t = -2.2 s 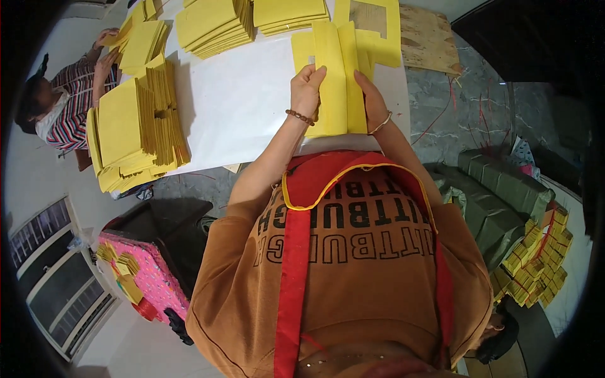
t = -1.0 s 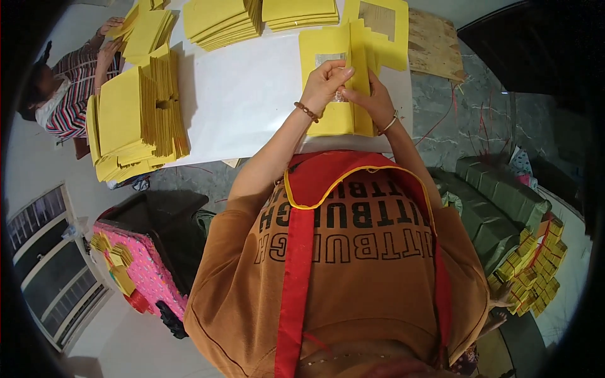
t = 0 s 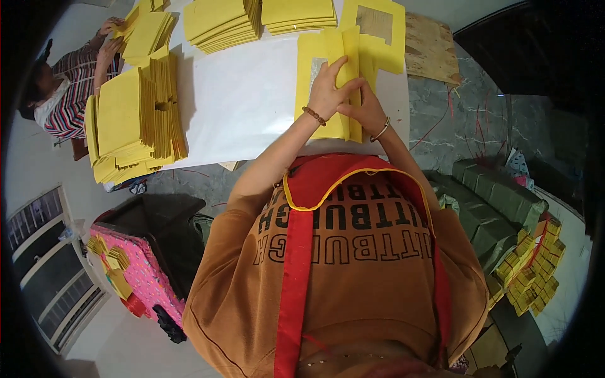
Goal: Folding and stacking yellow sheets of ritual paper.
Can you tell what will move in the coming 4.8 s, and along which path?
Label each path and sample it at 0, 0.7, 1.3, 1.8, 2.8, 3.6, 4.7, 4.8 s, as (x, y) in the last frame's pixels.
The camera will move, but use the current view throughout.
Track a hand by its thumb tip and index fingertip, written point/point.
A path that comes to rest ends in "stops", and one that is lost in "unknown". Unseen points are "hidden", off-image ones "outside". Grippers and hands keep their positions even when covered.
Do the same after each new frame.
left hand: (361, 84)/(343, 58) (350, 77)/(340, 58) (360, 86)/(343, 60) (350, 79)/(341, 59) (358, 82)/(344, 60) (338, 79)/(334, 67) (356, 84)/(344, 62) (357, 86)/(344, 62)
right hand: (337, 109)/(346, 81) (338, 107)/(350, 68) (369, 82)/(352, 71) (382, 80)/(350, 69) (384, 81)/(353, 70) (384, 82)/(348, 69) unknown

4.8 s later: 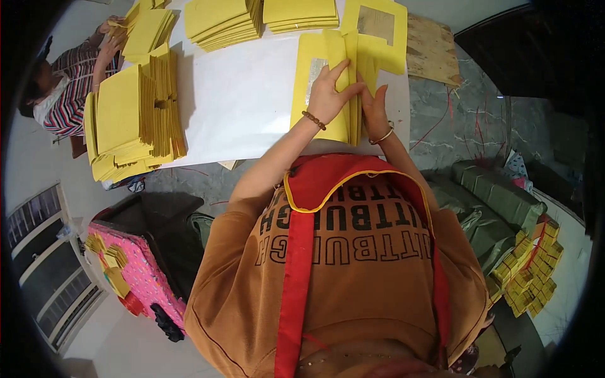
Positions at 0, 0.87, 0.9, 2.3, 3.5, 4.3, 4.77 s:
bunch of yellow foil-patched paper sheets: (331, 83) (330, 84) (330, 84) (329, 84) (326, 83) (339, 73) (345, 77)
left hand: (359, 86)/(346, 62) (353, 84)/(346, 64) (353, 84)/(346, 64) (348, 82)/(340, 63) (339, 81)/(319, 56) (323, 90)/(321, 79) (293, 83)/(277, 53)

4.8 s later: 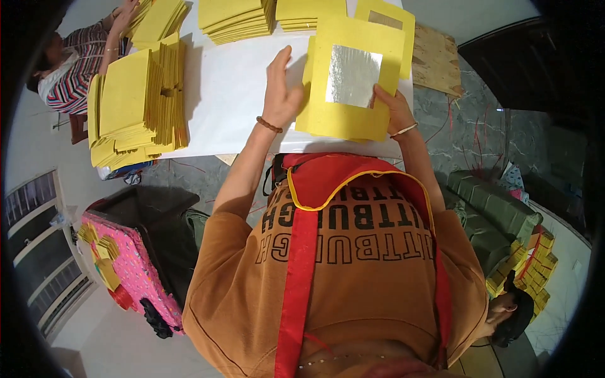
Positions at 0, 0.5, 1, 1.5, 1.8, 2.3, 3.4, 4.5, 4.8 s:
bunch of yellow foil-patched paper sheets: (353, 77) (340, 101) (342, 79) (340, 78) (340, 78) (342, 78) (313, 5) stops
stack of unfolded yellow foil-patched paper: (304, 99) (304, 99) (304, 99) (304, 99) (304, 99) (304, 99) (304, 99) (304, 99) (345, 88)
left hand: (303, 78)/(290, 48) (317, 122)/(325, 109) (314, 92)/(310, 81) (313, 93)/(305, 70) (351, 118)/(355, 90) (342, 113)/(351, 91) (303, 15)/(318, 2) (306, 81)/(292, 65) (316, 99)/(302, 82)
right hand: (376, 86)/(372, 88) (386, 108)/(382, 95) (365, 93)/(367, 86) (362, 91)/(377, 74) (362, 91)/(374, 76) (365, 102)/(377, 86) (363, 105)/(376, 89) (377, 102)/(386, 87) (377, 104)/(381, 88)

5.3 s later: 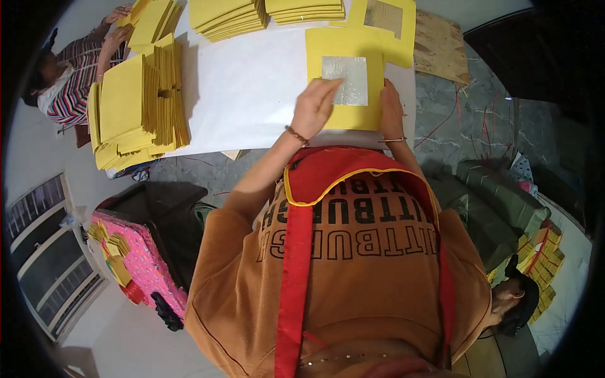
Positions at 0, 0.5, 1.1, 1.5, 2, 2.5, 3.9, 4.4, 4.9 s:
left hand: (327, 94)/(336, 81) (340, 77)/(345, 71) (350, 66)/(356, 70) (366, 67)/(359, 64) (368, 74)/(358, 64) (355, 70)/(356, 67) (351, 68)/(349, 57) (346, 67)/(342, 54) (358, 67)/(347, 51)
right hand: (380, 91)/(380, 80) (345, 100)/(355, 75) (364, 81)/(369, 66) (343, 101)/(362, 65) (343, 102)/(364, 66) (378, 78)/(366, 66) (356, 86)/(364, 66) (360, 85)/(366, 66) (352, 88)/(365, 67)

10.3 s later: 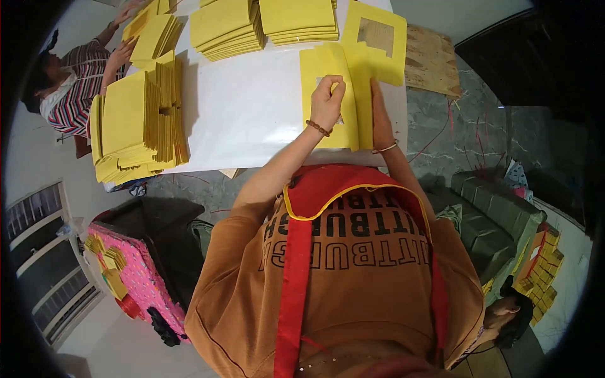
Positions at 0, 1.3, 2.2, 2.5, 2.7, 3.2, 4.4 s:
bunch of yellow foil-patched paper sheets: (333, 95) (343, 85) (418, 51) (343, 90) (341, 112) (338, 106) (335, 93)
left hand: (343, 86)/(343, 83) (320, 78)/(317, 64) (321, 62)/(307, 21) (321, 98)/(329, 78) (320, 123)/(329, 115) (318, 124)/(320, 115) (311, 99)/(293, 81)
right hand: (370, 96)/(366, 79) (367, 91)/(370, 71) (410, 55)/(402, 57) (365, 95)/(364, 102) (369, 109)/(364, 111) (364, 124)/(364, 115) (356, 101)/(359, 87)

